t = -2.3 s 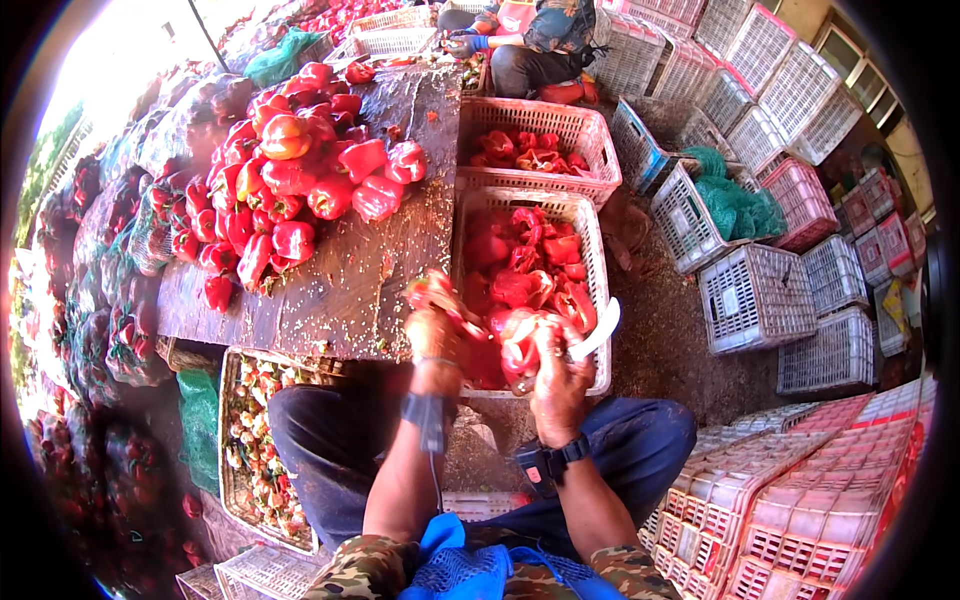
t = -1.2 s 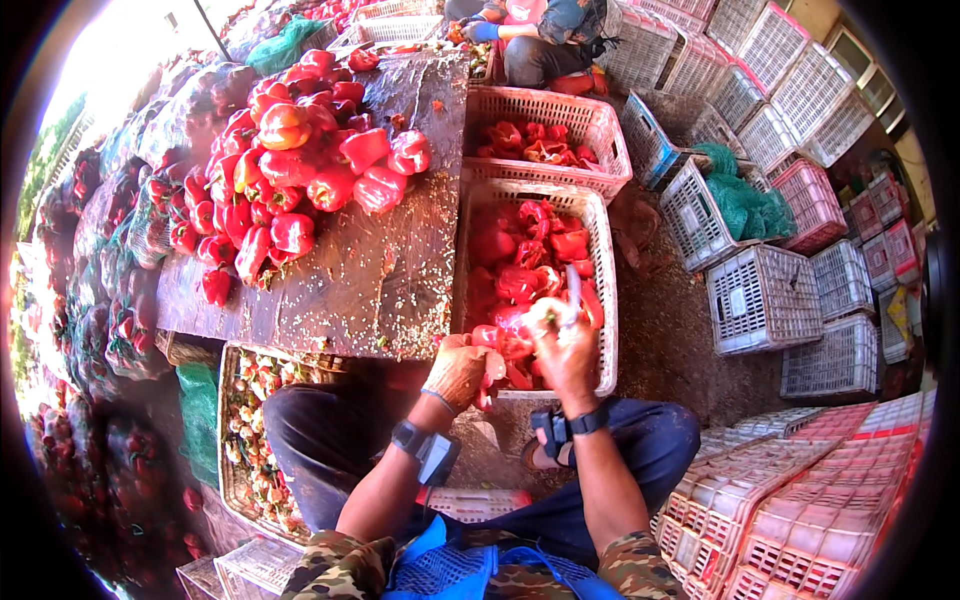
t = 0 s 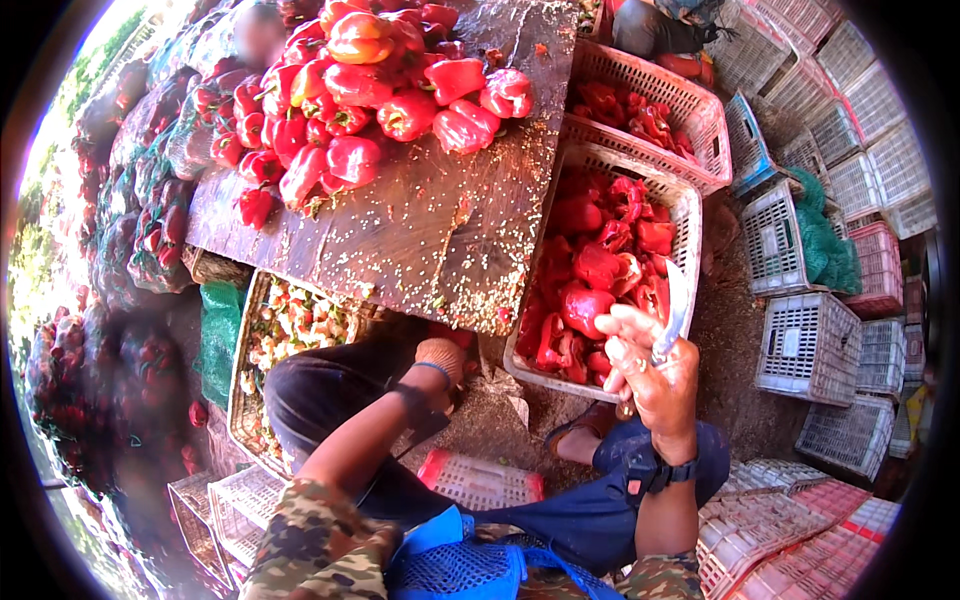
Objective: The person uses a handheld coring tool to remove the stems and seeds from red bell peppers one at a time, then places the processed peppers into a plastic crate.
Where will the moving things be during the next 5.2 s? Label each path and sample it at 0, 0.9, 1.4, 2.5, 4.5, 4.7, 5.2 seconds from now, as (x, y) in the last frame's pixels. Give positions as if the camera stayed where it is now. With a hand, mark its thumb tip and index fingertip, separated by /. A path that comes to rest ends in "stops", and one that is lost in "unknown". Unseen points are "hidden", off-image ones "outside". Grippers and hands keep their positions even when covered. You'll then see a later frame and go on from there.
curved metal coring knife: (670, 322) (673, 332) (624, 368) (660, 351) (722, 310) (692, 307) (552, 294)
large red bell pepper: (454, 336) (466, 390) (493, 347) (583, 357) (679, 269) (679, 269) hidden
left hand: (467, 373)/(456, 360) (476, 394)/(469, 390) (493, 340)/(489, 318) (557, 314)/(569, 310) (658, 241)/(657, 213) (639, 276)/(642, 258) (321, 247)/(322, 234)
right hand: (618, 348)/(620, 315) (636, 348)/(627, 333) (607, 389)/(580, 402) (602, 397)/(627, 335) (681, 334)/(702, 309) (633, 308)/(666, 264) (536, 329)/(537, 297)

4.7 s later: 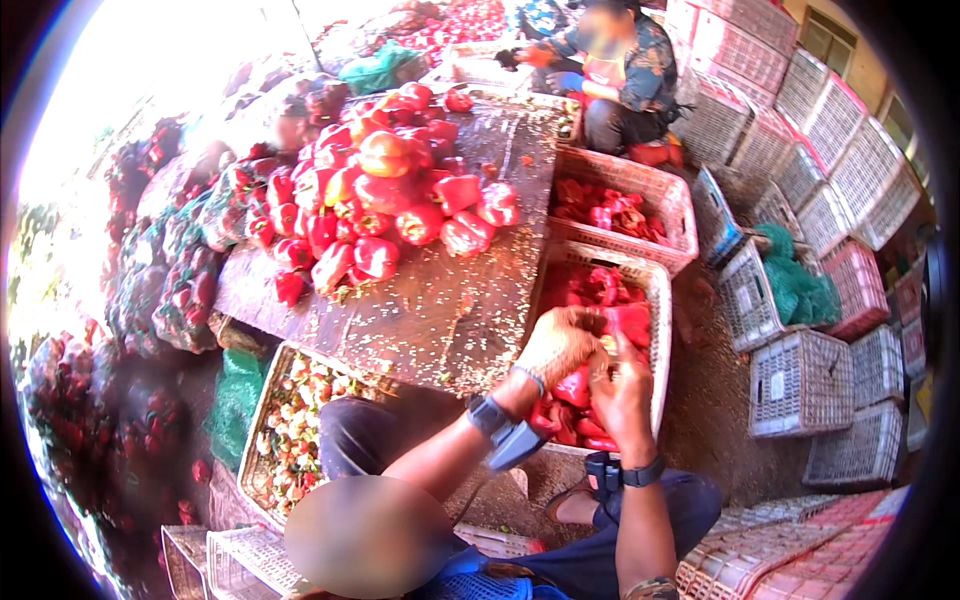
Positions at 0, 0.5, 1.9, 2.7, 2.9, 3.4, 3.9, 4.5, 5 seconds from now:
curved metal coring knife: (645, 354) (528, 359) (494, 360) (564, 338) (561, 343) (544, 350) (528, 346) (578, 346) (569, 340)
blocky red bell pepper: (375, 258) (375, 258) (443, 338) (507, 355) (516, 357) (521, 384) (520, 388) (534, 394) (545, 391)
left hand: (598, 338)/(601, 324) (341, 329)/(342, 318) (450, 306)/(427, 313) (497, 386)/(497, 340) (523, 380)/(507, 335) (529, 398)/(526, 356) (530, 394)/(529, 368) (531, 388)/(543, 370) (533, 385)/(546, 374)
right hand: (595, 363)/(617, 324) (517, 387)/(517, 363) (472, 363)/(479, 369) (520, 368)/(538, 331) (519, 370)/(539, 339) (534, 373)/(529, 340) (525, 380)/(526, 342) (552, 378)/(557, 375) (562, 374)/(567, 352)

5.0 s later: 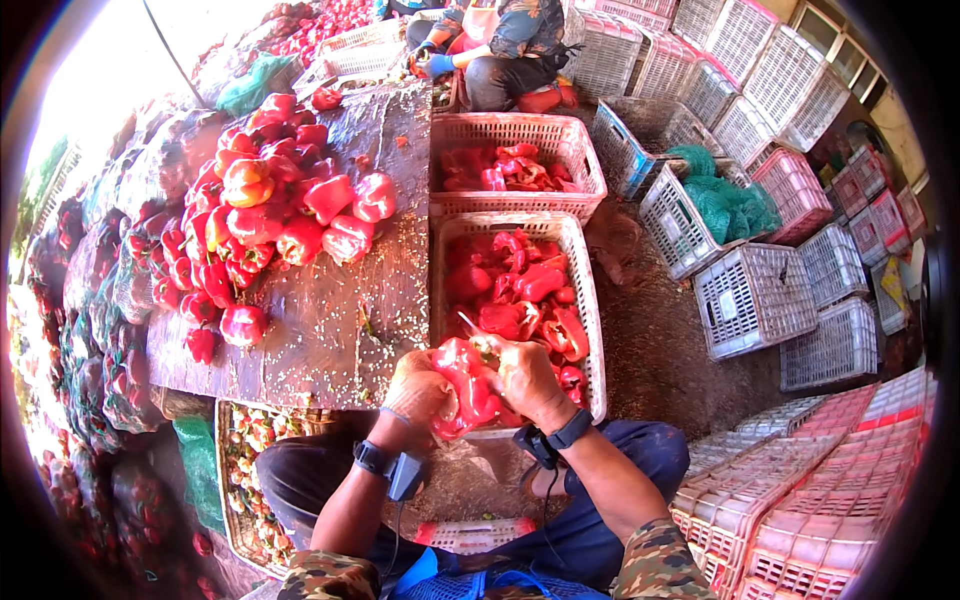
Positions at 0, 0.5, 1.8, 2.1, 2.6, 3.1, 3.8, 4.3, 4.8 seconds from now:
curved metal coring knife: (475, 328) (634, 287) (508, 346) (485, 353) (413, 337) (413, 344) (456, 324) (476, 326) (497, 342)
blocky red bell pepper: (466, 387) (512, 284) (549, 236) stops
long red bell pepper: (243, 324) (243, 324) (266, 320) (293, 324) (379, 359) (388, 353) (423, 362) (460, 354) (479, 377)
left hand: (451, 385)/(463, 369) (506, 289)/(501, 271) (244, 326)/(245, 330) (288, 314)/(282, 290) (371, 348)/(366, 340) (373, 349)/(372, 316) (399, 345)/(413, 320) (470, 363)/(446, 320) (487, 385)/(474, 333)
right hand: (477, 366)/(476, 341) (596, 313)/(596, 291) (493, 378)/(496, 359) (475, 381)/(476, 361) (399, 361)/(411, 346) (414, 353)/(413, 378) (440, 369)/(452, 308) (455, 372)/(465, 328) (480, 384)/(474, 354)

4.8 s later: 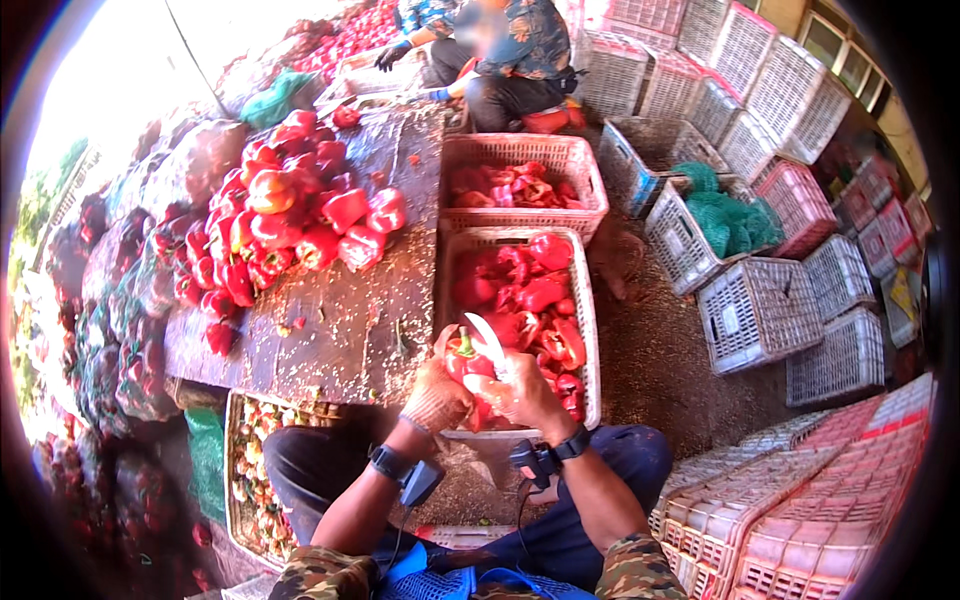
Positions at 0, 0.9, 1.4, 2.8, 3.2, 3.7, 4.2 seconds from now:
curved metal coring knife: (487, 340) (533, 335) (585, 300) (599, 304) (549, 319) (569, 308) (474, 349)
long red bell pepper: (473, 375) (473, 381) (429, 350) (499, 351) hidden hidden hidden
left hand: (481, 383)/(471, 335) (463, 359)/(469, 348) (416, 332)/(421, 327) (488, 336)/(487, 341) (527, 333)/(529, 322) (514, 326)/(517, 321) (467, 361)/(475, 356)
right hand: (471, 379)/(468, 352) (498, 354)/(504, 334) (544, 318)/(555, 292) (561, 331)/(572, 309) (528, 355)/(540, 331) (538, 342)/(545, 322) (467, 376)/(461, 340)

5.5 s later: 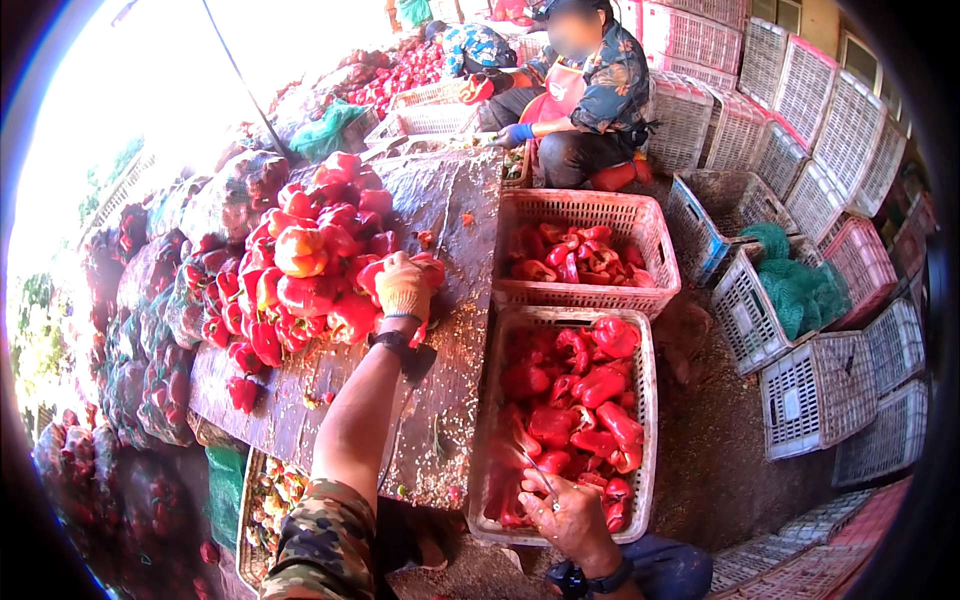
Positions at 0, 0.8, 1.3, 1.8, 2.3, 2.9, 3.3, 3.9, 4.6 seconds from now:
curved metal coring knife: (538, 474) (577, 484) (539, 499) (539, 492) (539, 485) (561, 478) (594, 459) (623, 458) hidden
red bell pepper with long green stem: (425, 274) (506, 520) (457, 499) (455, 486) (486, 519) (504, 533) (507, 514) (527, 485) (484, 498)
left hand: (423, 279)/(411, 266) (500, 521)/(500, 445) (487, 477)/(440, 422) (479, 464)/(440, 414) (493, 492)/(491, 453) (509, 514)/(506, 467) (505, 468)/(512, 457) (504, 443)/(511, 433) (481, 482)/(503, 471)
right hand: (526, 496)/(533, 470) (519, 518)/(548, 460) (511, 516)/(524, 498) (484, 525)/(492, 526) (501, 515)/(530, 451) (516, 517)/(525, 472) (543, 486)/(540, 463) (572, 468)/(578, 446) (543, 501)/(571, 445)

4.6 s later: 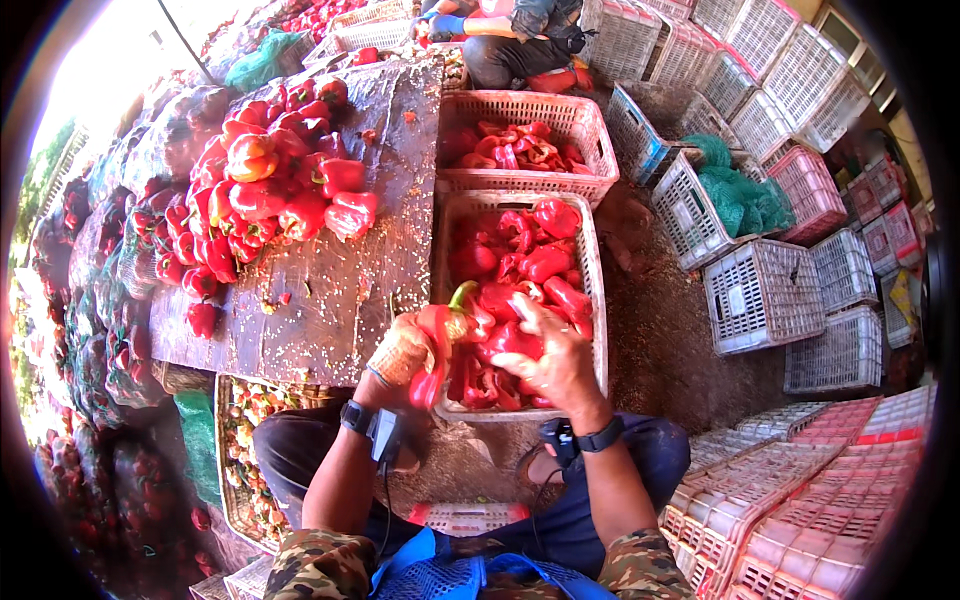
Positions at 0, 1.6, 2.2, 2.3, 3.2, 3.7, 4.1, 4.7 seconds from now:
wrinkled red bell pepper: (350, 214) (350, 214) (350, 214) (350, 214) (346, 278) (420, 356) (435, 371) (454, 376)
left hand: (440, 338)/(460, 333) (502, 327)/(499, 314) (307, 255)/(296, 235) (332, 229)/(328, 208) (348, 257)/(339, 256) (425, 337)/(415, 331) (431, 356)/(420, 359) (440, 368)/(430, 372)
right hand: (502, 358)/(521, 296) (480, 347)/(489, 314) (475, 359)/(481, 335) (478, 360)/(484, 336) (480, 359)/(484, 338) (454, 352)/(451, 304) (462, 357)/(456, 326) (497, 322)/(504, 305)

